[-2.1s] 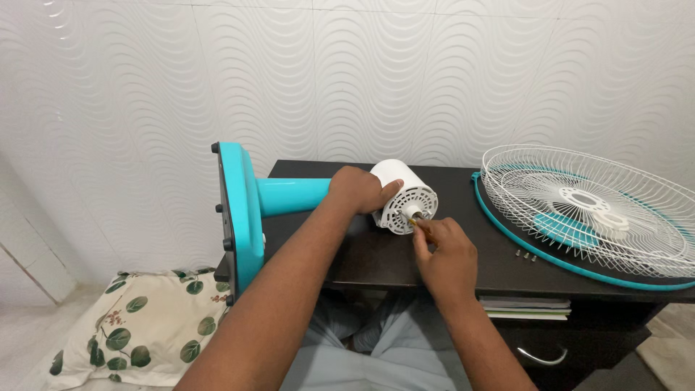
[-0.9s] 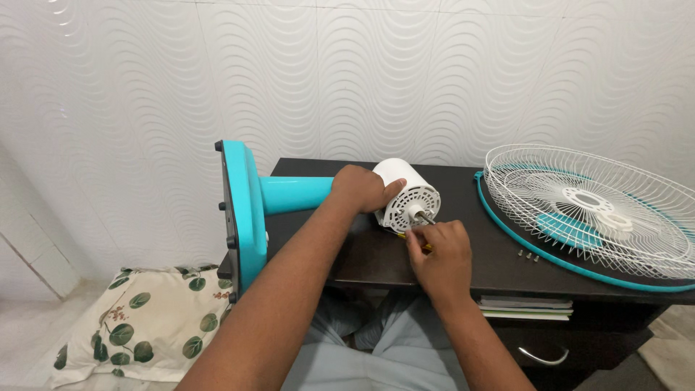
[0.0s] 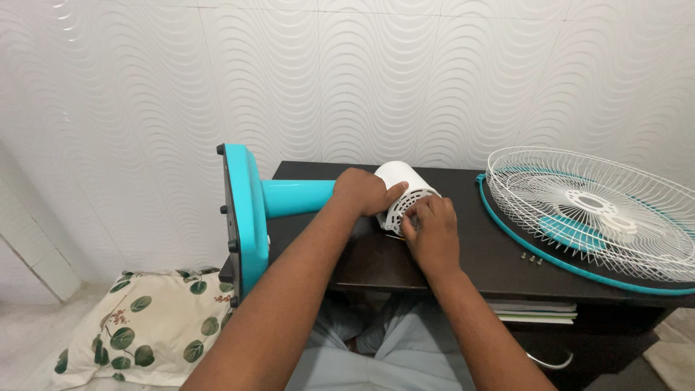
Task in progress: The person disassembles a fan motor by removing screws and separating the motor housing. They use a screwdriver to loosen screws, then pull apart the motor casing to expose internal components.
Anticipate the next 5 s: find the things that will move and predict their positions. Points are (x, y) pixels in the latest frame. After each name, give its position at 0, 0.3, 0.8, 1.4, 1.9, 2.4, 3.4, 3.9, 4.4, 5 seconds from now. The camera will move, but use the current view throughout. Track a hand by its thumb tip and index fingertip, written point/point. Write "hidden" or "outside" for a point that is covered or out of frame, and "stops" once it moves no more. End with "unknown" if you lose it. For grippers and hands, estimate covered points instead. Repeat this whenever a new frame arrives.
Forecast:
right hand: (403, 220)/(411, 215) (404, 220)/(413, 218) (403, 220)/(411, 215) (402, 218)/(410, 214) (404, 218)/(412, 216) (403, 220)/(411, 216) (402, 221)/(409, 211) (404, 219)/(410, 215) (411, 215)/(421, 212) (431, 226)/(438, 226)

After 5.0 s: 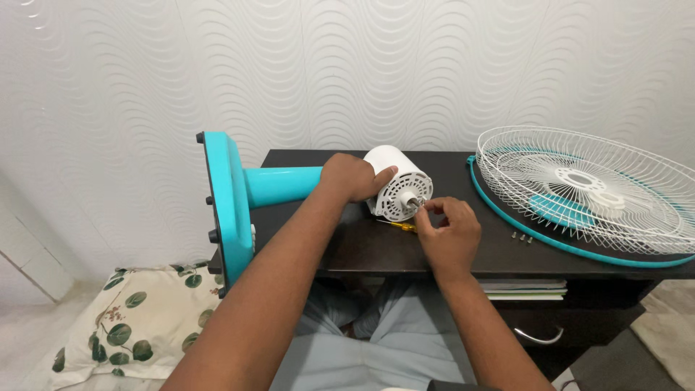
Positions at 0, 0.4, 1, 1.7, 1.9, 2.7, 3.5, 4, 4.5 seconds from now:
yellow screwdriver: (404, 226) (404, 226) (404, 226) (404, 226) (404, 226) (404, 226) (461, 218) (470, 219) (470, 219)
small metal screw: (421, 205) (466, 219) (533, 239) (535, 241) (534, 239) hidden hidden hidden hidden
right hand: (421, 209)/(428, 208) (449, 207)/(447, 196) (532, 243)/(536, 238) (538, 245)/(540, 237) (536, 244)/(542, 234) (433, 235)/(440, 217) (458, 231)/(477, 219) (373, 216)/(419, 161) (379, 229)/(405, 163)

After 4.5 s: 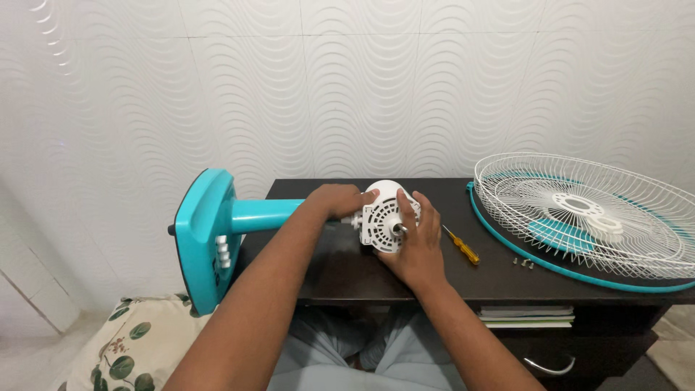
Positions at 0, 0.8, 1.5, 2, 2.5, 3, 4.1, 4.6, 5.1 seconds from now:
teal fan stand with motor: (256, 215) (258, 210) (261, 204) (253, 217) (248, 220) (245, 222) (262, 226) (271, 227) (270, 226)
round white vented motor cover: (390, 225) (390, 225) (390, 226) (381, 234) (375, 234) (378, 235) (403, 224) stops
left hand: (378, 193)/(357, 211) (364, 244)/(381, 186) (367, 227)/(376, 191) (356, 233)/(362, 187) (354, 231)/(360, 186) (352, 231)/(358, 185) (364, 231)/(362, 188) stops
right hand: (376, 254)/(399, 190) (379, 250)/(409, 193) (378, 253)/(402, 196) (369, 252)/(390, 205) (373, 237)/(383, 205) (392, 225)/(389, 211) (370, 232)/(432, 213) (366, 232)/(434, 202) (377, 243)/(427, 200)

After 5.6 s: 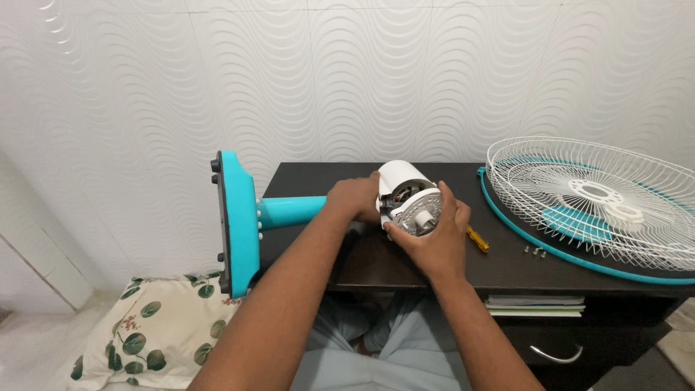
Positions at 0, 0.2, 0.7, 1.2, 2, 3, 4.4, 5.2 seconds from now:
teal fan stand with motor: (279, 212) (280, 213) (276, 214) (278, 212) (279, 213) (277, 212) (262, 206) (270, 205)
round white vented motor cover: (418, 214) (430, 213) (466, 209) (456, 205) (467, 185) (573, 212) stops
left hand: (378, 219)/(373, 173) (380, 216)/(373, 175) (364, 222)/(364, 168) (363, 222)/(364, 166) (365, 225)/(366, 168) (363, 226)/(363, 169) (366, 222)/(377, 163) (372, 222)/(393, 166)
right hand: (387, 228)/(445, 182) (391, 224)/(459, 177) (496, 203)/(468, 191) (477, 209)/(462, 203) (491, 200)/(487, 190) (611, 180)/(644, 174) (429, 189)/(429, 181) (445, 188)/(447, 191)

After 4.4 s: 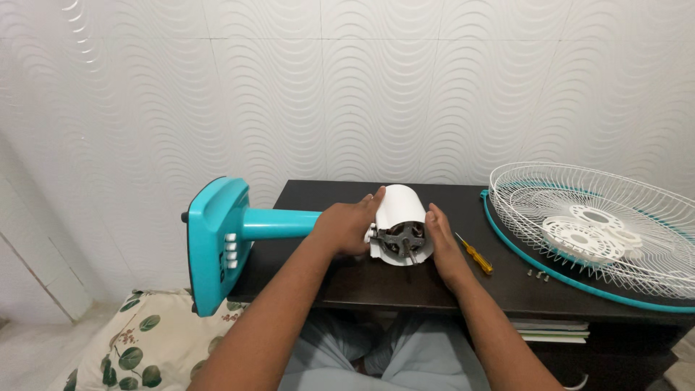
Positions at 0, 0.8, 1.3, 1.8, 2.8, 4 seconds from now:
teal fan stand with motor: (266, 224) (274, 223) (272, 217) (254, 224) (250, 228) (277, 217)
white cylindrical motor housing: (401, 215) (416, 206) (426, 205) (458, 194) (612, 203) (615, 219)
left hand: (367, 244)/(380, 185) (373, 244)/(396, 189) (379, 245)/(402, 212) (358, 239)/(372, 219) (340, 228)/(353, 222) (364, 231)/(379, 216)
right hand: (431, 213)/(432, 205) (447, 213)/(450, 216) (460, 214)/(453, 210) (471, 215)/(493, 202) (661, 184)/(659, 187) (675, 203)/(690, 217)

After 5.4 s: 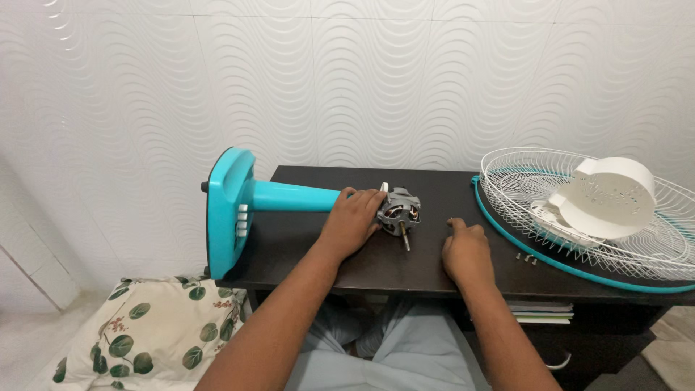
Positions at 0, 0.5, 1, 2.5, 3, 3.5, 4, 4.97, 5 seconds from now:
left hand: (378, 228)/(384, 193) (383, 227)/(389, 190) (383, 227)/(388, 189) (401, 233)/(405, 193) (401, 225)/(401, 202) (403, 222)/(399, 191) (405, 214)/(398, 190) (422, 228)/(405, 183) (424, 226)/(405, 183)
right hand: (451, 237)/(453, 224) (427, 241)/(440, 224) (412, 248)/(428, 230) (410, 247)/(438, 218) (414, 243)/(430, 225) (414, 241)/(430, 220) (424, 243)/(432, 221) (417, 243)/(431, 231) (418, 243)/(431, 232)

